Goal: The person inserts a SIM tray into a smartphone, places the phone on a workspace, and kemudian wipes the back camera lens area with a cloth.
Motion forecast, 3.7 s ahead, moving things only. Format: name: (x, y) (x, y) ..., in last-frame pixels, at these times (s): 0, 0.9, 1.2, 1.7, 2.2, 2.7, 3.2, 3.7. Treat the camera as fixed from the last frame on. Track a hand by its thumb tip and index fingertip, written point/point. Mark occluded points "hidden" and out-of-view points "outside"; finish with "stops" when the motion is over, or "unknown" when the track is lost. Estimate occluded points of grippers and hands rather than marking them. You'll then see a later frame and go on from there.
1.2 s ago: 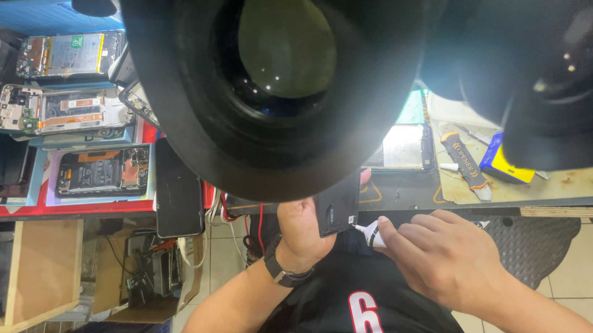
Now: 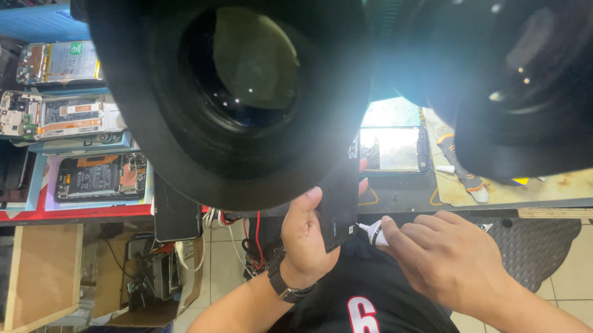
white glue tube: (378, 234) (377, 238) (378, 229) (376, 233) (376, 224) (376, 227) (381, 218) (382, 217)
left hand: (314, 188)/(343, 156) (314, 190)/(345, 158) (317, 193)/(344, 155) (316, 194)/(343, 156) (316, 193)/(344, 160) (317, 196)/(347, 163) (322, 199)/(352, 165) (323, 203)/(344, 156)
right hand: (391, 248)/(385, 223) (392, 251)/(383, 225) (391, 244)/(385, 217) (395, 247)/(385, 220) (395, 239)/(385, 211) (397, 244)/(384, 213) (398, 235)/(389, 207) (401, 234)/(392, 206)

